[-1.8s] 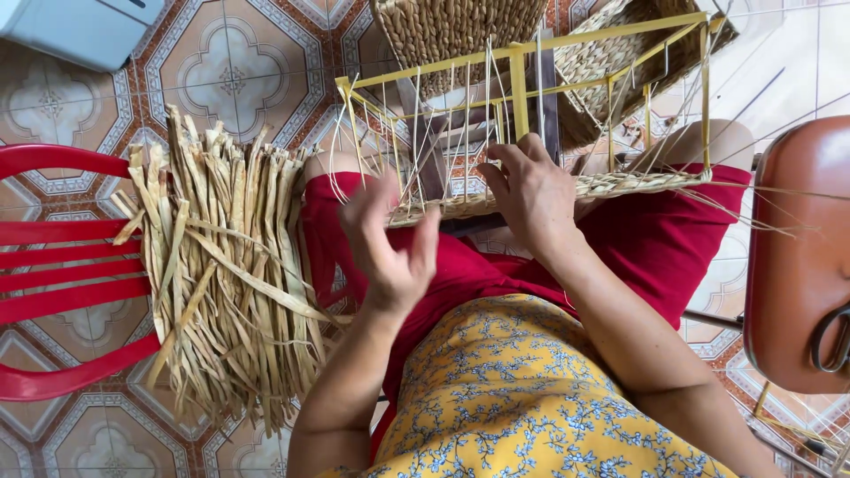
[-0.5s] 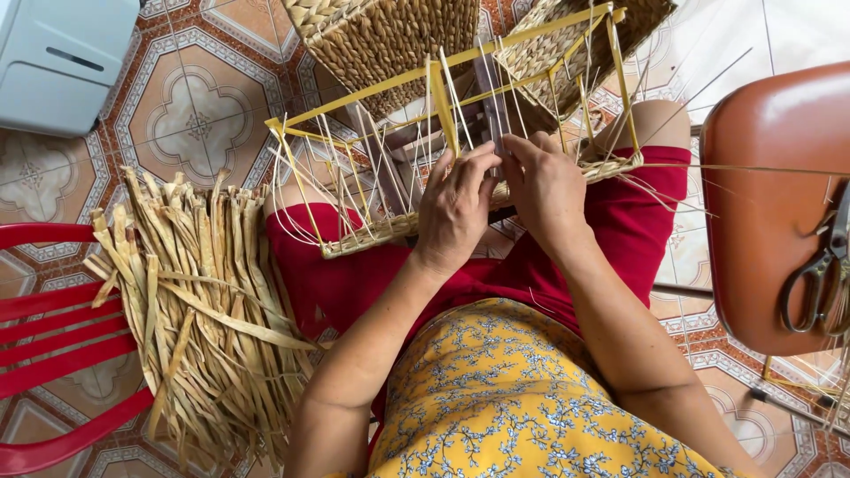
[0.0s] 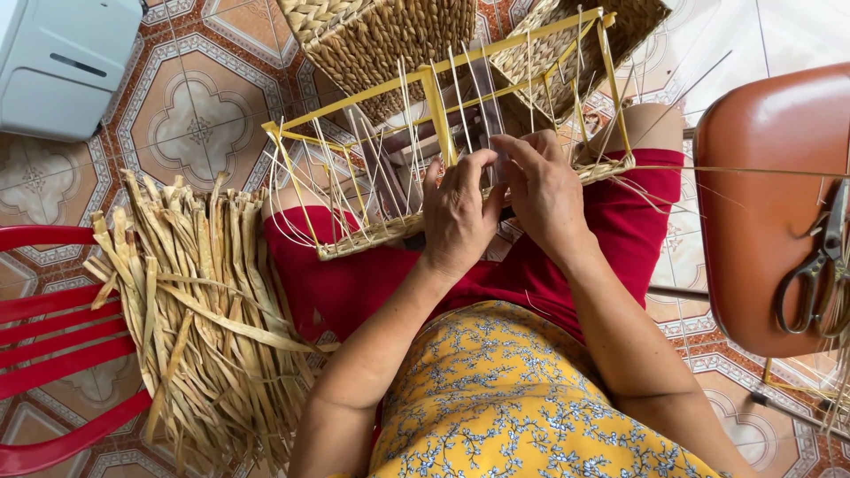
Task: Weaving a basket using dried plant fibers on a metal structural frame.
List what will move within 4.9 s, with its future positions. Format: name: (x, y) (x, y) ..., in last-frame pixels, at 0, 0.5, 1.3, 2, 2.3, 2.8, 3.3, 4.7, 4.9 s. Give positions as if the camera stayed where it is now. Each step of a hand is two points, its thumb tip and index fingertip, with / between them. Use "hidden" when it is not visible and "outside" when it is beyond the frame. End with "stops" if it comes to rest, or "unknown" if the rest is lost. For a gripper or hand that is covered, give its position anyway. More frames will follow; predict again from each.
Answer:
left hand: (505, 185)/(492, 155) (511, 185)/(494, 158) (506, 187)/(511, 152) (528, 192)/(522, 188) (527, 186)/(521, 184) (527, 169)/(516, 172) (518, 188)/(510, 161) (570, 187)/(566, 178) (572, 189)/(563, 178)
right hand: (507, 164)/(498, 137) (512, 162)/(509, 136) (530, 158)/(535, 137) (537, 173)/(548, 180) (545, 175)/(549, 177) (553, 156)/(560, 133) (585, 169)/(599, 154) (582, 169)/(589, 151) (583, 173)/(586, 167)

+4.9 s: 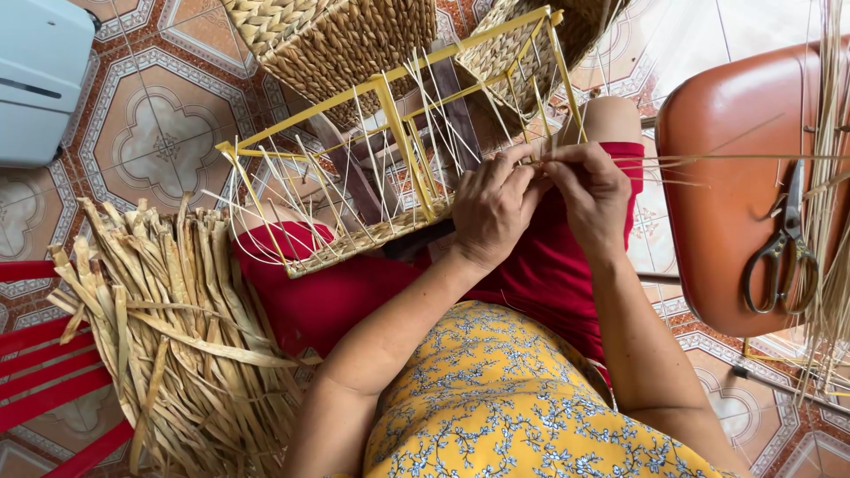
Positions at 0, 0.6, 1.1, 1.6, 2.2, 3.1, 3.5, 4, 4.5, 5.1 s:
yellow metal basket frame with partly woven fibers: (402, 146) (399, 145) (403, 147) (408, 146) (348, 131) (351, 72) (411, 117) (419, 133) (388, 135) (396, 148)
left hand: (542, 181)/(532, 171) (546, 173)/(534, 170) (554, 160)/(535, 164) (544, 207)/(546, 184) (333, 52)/(332, 30) (258, 112)/(254, 95) (360, 181)/(373, 176) (393, 279)/(398, 280) (347, 238)/(334, 222) (341, 233)/(339, 226)
right hand: (553, 164)/(555, 158) (564, 156)/(567, 132) (579, 175)/(581, 161) (587, 207)/(580, 195) (543, 204)/(538, 185) (524, 68)/(511, 40) (499, 163)/(491, 155) (501, 185)/(503, 162) unknown

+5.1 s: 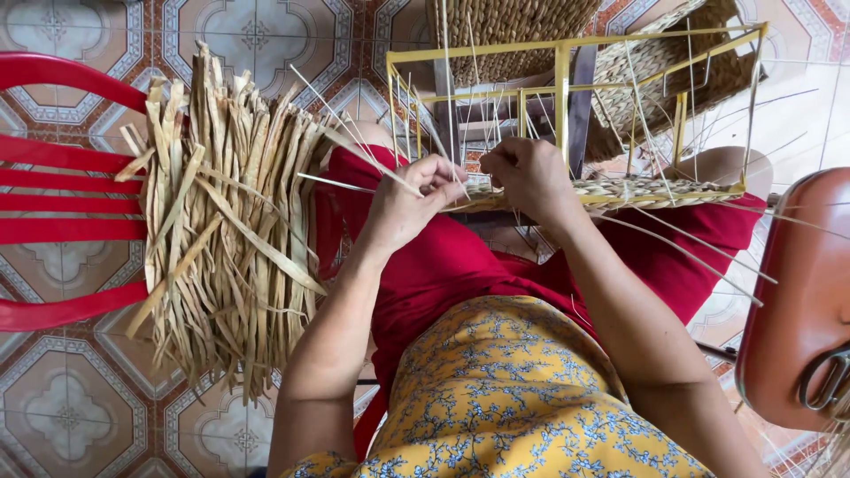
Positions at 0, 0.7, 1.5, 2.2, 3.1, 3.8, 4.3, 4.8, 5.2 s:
left hand: (461, 187)/(461, 180) (476, 199)/(473, 191) (446, 166)/(453, 161) (392, 89)/(424, 103) (481, 179)/(491, 193) (490, 197)/(484, 171) (490, 197)/(481, 192) (494, 184)/(500, 171) (503, 197)/(508, 179)
right hand: (487, 159)/(493, 160) (536, 226)/(543, 199) (511, 155)/(518, 127) (448, 221)/(440, 173) (465, 157)/(488, 129) (524, 188)/(520, 176) (528, 193)/(538, 185) (537, 187)/(554, 174) (540, 198)/(554, 196)

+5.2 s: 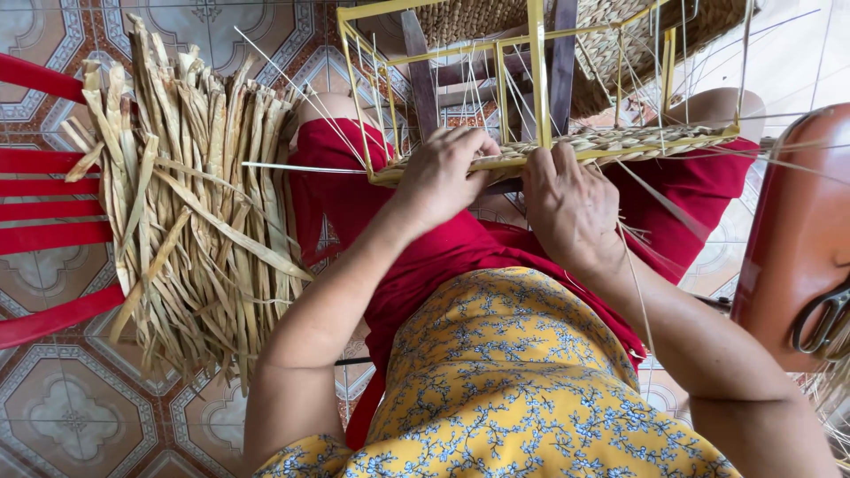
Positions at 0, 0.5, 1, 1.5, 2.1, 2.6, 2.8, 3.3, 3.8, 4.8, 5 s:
left hand: (488, 172)/(490, 153) (499, 144)/(492, 148) (471, 86)/(465, 95) (444, 54)/(453, 71) (396, 75)/(418, 68) (402, 163)/(399, 162) (384, 160)/(390, 157) (395, 169)/(394, 159) (398, 172)/(392, 167) (502, 132)/(507, 122) (460, 94)/(473, 100)
right hand: (526, 170)/(539, 167) (530, 171)/(542, 166) (528, 198)/(538, 178) (516, 262)/(519, 233) (473, 159)/(479, 148) (521, 143)/(529, 145) (521, 138)/(520, 134) (475, 162)/(484, 161) (555, 265)/(551, 224) (703, 206)/(732, 193) (610, 246)/(604, 228)

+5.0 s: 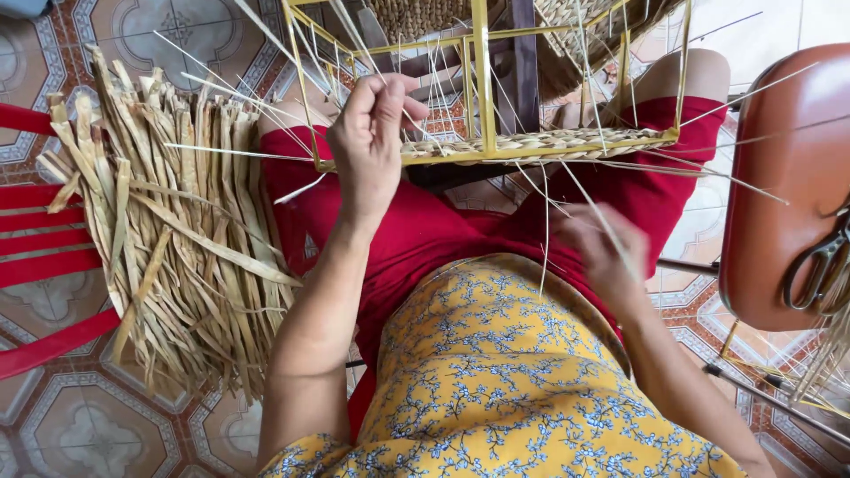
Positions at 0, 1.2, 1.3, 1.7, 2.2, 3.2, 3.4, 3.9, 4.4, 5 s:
left hand: (397, 87)/(413, 91) (396, 181)/(404, 180) (393, 179)/(402, 178) (381, 175)/(398, 168) (378, 168)/(403, 156) (450, 167)/(428, 126) (431, 165)/(415, 146) (537, 155)/(535, 140) (538, 115)/(532, 116) (542, 109)/(533, 99)
right hand: (582, 221)/(575, 203) (445, 170)/(457, 160) (441, 177)/(450, 161) (433, 166)/(445, 158) (421, 157)/(426, 146) (491, 125)/(495, 101) (476, 265)/(453, 206) (544, 173)/(564, 136) (552, 102)/(550, 94) (553, 79)/(546, 79)

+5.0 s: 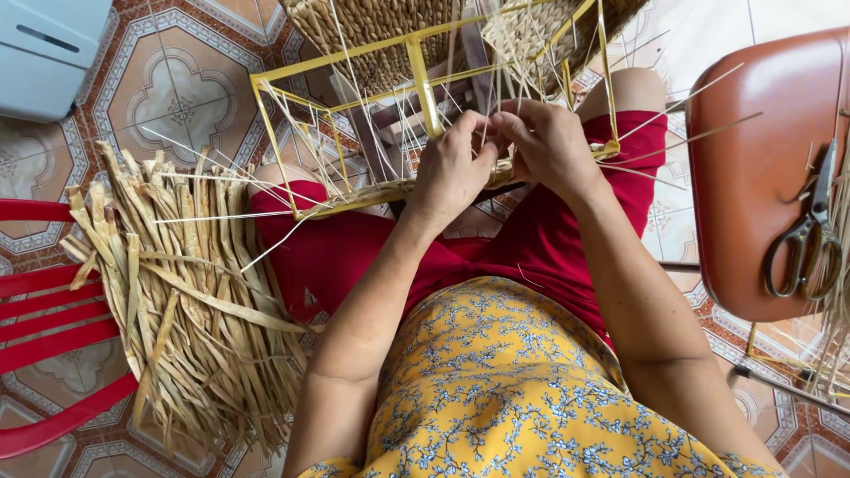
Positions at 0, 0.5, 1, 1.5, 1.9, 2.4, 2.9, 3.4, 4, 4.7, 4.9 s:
left hand: (495, 143)/(487, 134) (516, 137)/(520, 138) (535, 171)/(518, 147) (554, 156)/(559, 156) (554, 154)/(558, 146) (544, 132)/(551, 123) (566, 160)/(563, 139) (570, 185)/(582, 164) (566, 130)/(571, 137) (544, 197)/(549, 184) (557, 177)/(558, 183)
right hand: (497, 117)/(494, 116) (555, 157)/(565, 147) (533, 146)/(548, 125) (557, 245)/(563, 222) (584, 154)/(591, 144) (573, 98)/(575, 100) (571, 111)/(574, 113) (599, 158)/(604, 160) (545, 190)/(544, 141) (514, 189)/(515, 156) (568, 233)/(554, 198)

